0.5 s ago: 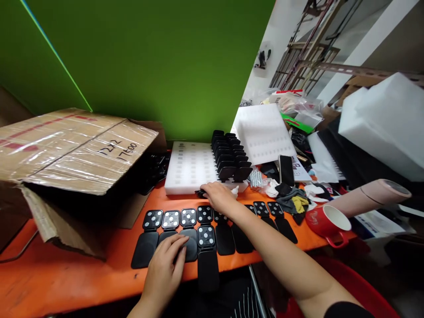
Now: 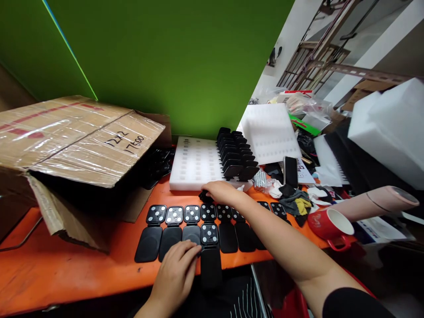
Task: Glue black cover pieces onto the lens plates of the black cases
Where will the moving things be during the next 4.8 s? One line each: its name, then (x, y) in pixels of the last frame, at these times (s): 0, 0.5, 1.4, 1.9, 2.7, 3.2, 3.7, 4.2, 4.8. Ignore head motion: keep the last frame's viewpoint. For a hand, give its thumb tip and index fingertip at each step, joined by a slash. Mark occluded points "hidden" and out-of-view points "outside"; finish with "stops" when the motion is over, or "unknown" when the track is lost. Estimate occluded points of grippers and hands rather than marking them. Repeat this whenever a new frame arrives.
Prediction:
left hand: (193, 259)/(201, 248) (201, 279)/(211, 266) (207, 287)/(215, 269) (202, 286)/(212, 265) (203, 280)/(215, 255) (204, 278)/(215, 256) unknown
right hand: (207, 195)/(202, 192) (208, 196)/(202, 190) (214, 200)/(216, 194) (210, 198)/(214, 189) (208, 193)/(200, 187) (210, 193)/(208, 190) (214, 193)/(212, 191) (210, 197)/(208, 192) (209, 197)/(207, 191)

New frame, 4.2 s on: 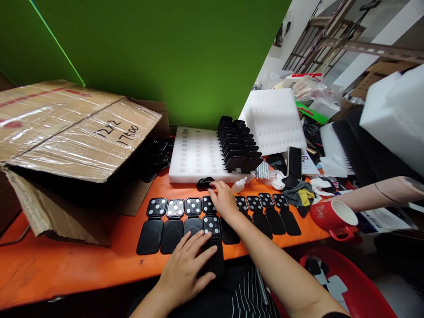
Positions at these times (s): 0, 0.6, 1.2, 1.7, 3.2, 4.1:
left hand: (205, 269)/(217, 249) (205, 268)/(217, 249) (205, 269)/(217, 248) (205, 269)/(217, 248) (206, 269)/(217, 249) (205, 261)/(207, 239)
right hand: (211, 189)/(209, 184) (210, 190)/(208, 183) (209, 190)/(207, 183) (209, 191)/(207, 188) (209, 190)/(207, 183) (211, 197)/(210, 200)

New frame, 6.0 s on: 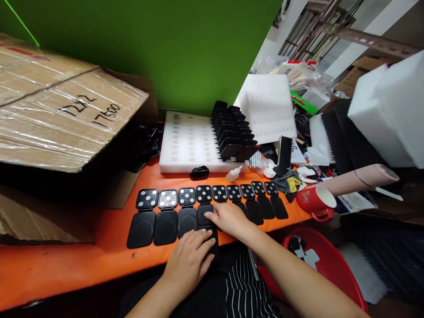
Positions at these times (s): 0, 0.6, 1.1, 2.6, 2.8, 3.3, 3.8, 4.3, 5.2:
black square cover piece: hidden hidden hidden (191, 191) (202, 220) hidden hidden hidden (212, 240)
black square cover piece: hidden hidden hidden (205, 186) (204, 186) (203, 186) (204, 186) (215, 180) (213, 211)
left hand: (210, 253)/(217, 241) (209, 254)/(214, 245) (207, 253)/(217, 243) (186, 186)/(188, 186) (198, 213)/(199, 217) (212, 216)/(214, 213) (213, 214)/(215, 211) (214, 214)/(216, 212) (213, 225)/(212, 229)
right hand: (206, 213)/(216, 218) (203, 229)/(197, 222) (213, 173)/(209, 172) (217, 176)/(213, 178) (214, 180)/(211, 183) (206, 180)/(205, 181) (207, 180)/(207, 183) (223, 178)/(221, 182) (224, 223)/(222, 218)

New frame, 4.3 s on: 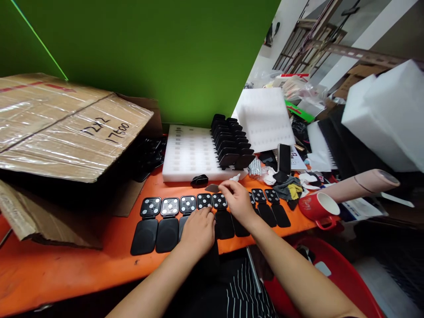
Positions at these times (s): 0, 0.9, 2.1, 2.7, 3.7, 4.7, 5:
black square cover piece: hidden (209, 246) (217, 251) (224, 251) (217, 260) (215, 253) (217, 252)
black square cover piece: (213, 188) (210, 218) (216, 226) (224, 225) (223, 235) (218, 227) (219, 227)
crumpled white tissue: (269, 175) (269, 175) (271, 173) (275, 184) (228, 207) (249, 174) (253, 174)
left hand: (214, 221)/(216, 220) (210, 231)/(210, 236) (221, 234)/(209, 246) (228, 233)/(222, 244) (221, 238)/(213, 253) (219, 232)/(216, 243) (222, 231)/(217, 245)
right hand: (220, 186)/(219, 190) (221, 229)/(218, 224) (273, 173)/(273, 173) (283, 189)/(281, 187) (231, 208)/(229, 204) (248, 176)/(249, 175) (253, 181)/(252, 181)

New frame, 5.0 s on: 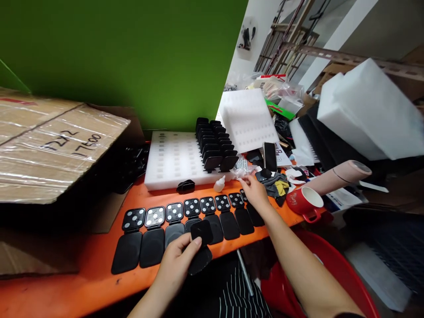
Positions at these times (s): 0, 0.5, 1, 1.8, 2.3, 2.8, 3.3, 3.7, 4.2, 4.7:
black square cover piece: (200, 260) (193, 255) hidden hidden hidden hidden hidden hidden (193, 233) (187, 239)
black square cover piece: (201, 233) (207, 233) (196, 208) (190, 207) stops
left hand: (204, 238)/(200, 252) (197, 252)/(197, 239) (202, 241)/(203, 240) (199, 237)/(200, 232) (198, 237)/(200, 231) (198, 237)/(200, 232) (198, 236)/(200, 230) (198, 235)/(200, 227) (194, 234)/(193, 245) (187, 243)/(180, 256)
right hand: (239, 181)/(238, 181) (210, 232)/(216, 234) (200, 207)/(205, 213) (194, 206)/(201, 211) (195, 206)/(199, 211) (192, 205)/(199, 209) (201, 216)/(191, 210) (197, 217)/(192, 208) (203, 226)/(201, 235) (190, 235)/(198, 239)

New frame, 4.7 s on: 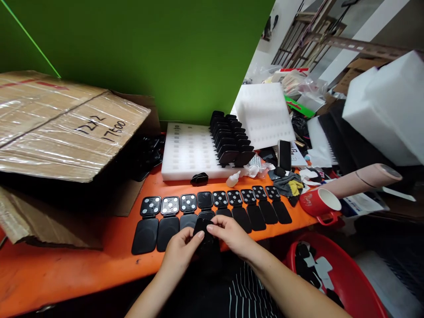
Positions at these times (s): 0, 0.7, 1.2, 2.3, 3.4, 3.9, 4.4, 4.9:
black square cover piece: (203, 229) (188, 203) stops
black square cover piece: hidden hidden hidden hidden (211, 226) (285, 184) (285, 183) hidden
left hand: (205, 232)/(196, 244) (192, 231)/(196, 232) (192, 230)/(196, 227) (192, 230)/(196, 223) (215, 232)/(209, 226) (220, 232)/(216, 226) (215, 232)/(213, 227) (209, 237)/(211, 232)
right hand: (208, 225)/(214, 230) (190, 198)/(196, 203) (189, 198)/(195, 203) (185, 219)/(179, 212) (218, 226)/(222, 231) (288, 184)/(291, 189) (286, 185)/(287, 189) (212, 185)/(209, 184)

